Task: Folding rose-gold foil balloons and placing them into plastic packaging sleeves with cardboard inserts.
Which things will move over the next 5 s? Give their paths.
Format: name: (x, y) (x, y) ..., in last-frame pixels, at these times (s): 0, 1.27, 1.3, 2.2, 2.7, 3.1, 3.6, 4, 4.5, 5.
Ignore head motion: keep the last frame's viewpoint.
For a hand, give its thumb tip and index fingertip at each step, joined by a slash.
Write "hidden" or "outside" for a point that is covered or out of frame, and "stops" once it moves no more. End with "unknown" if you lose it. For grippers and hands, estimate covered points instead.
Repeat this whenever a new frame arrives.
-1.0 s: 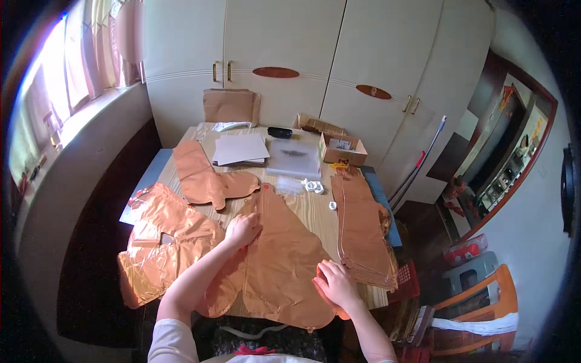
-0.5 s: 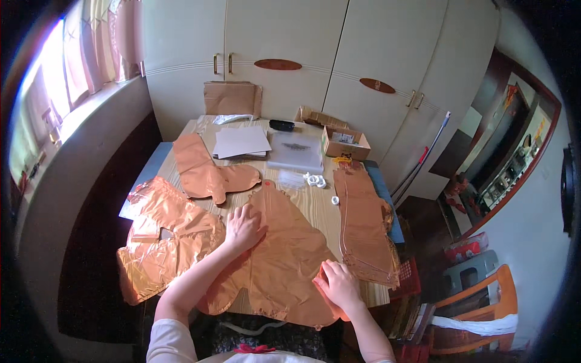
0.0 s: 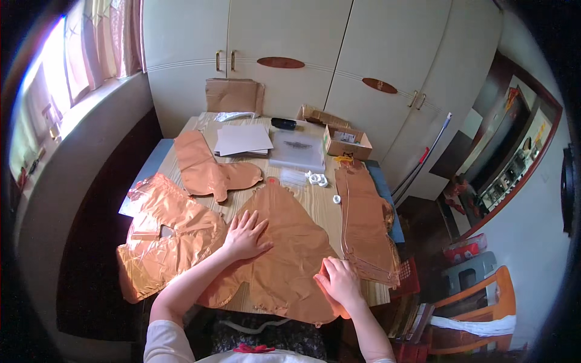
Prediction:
large rose-gold foil balloon: (280, 253) (241, 232) stops
small lobed rose-gold foil balloon: (208, 172) (204, 167) (203, 168) (201, 169) (202, 169) (200, 168) (192, 152) (194, 151) (202, 186) (211, 193)
left hand: (271, 245)/(265, 219) (190, 190)/(190, 184) (190, 191)/(190, 186) (194, 195)/(190, 184) (196, 195)/(193, 183) (197, 197)/(199, 189) (201, 198)/(202, 192) (201, 197)/(203, 193) (191, 188)/(193, 187) (186, 165)/(189, 161)
right hand: (317, 277)/(327, 261) (206, 195)/(209, 193) (206, 194)/(210, 193) (206, 193)/(208, 190) (208, 186)/(212, 186) (207, 183)/(211, 184) (213, 155)/(212, 155) (218, 143)/(212, 132) (231, 210)/(219, 201) (256, 211)/(249, 202)

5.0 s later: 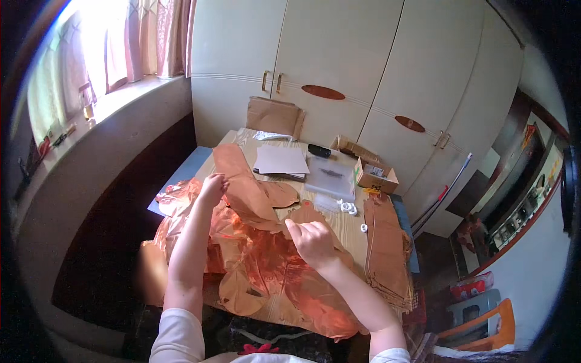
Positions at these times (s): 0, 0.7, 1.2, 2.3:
small lobed rose-gold foil balloon: (251, 207) (249, 226) (255, 246) (320, 262)
left hand: (223, 176)/(227, 173) (239, 223)/(243, 240) (248, 256)/(261, 259) (307, 223)/(306, 225)
right hand: (296, 229)/(291, 221) (296, 254)/(295, 246) (305, 275)/(303, 267) (315, 321)/(314, 316)

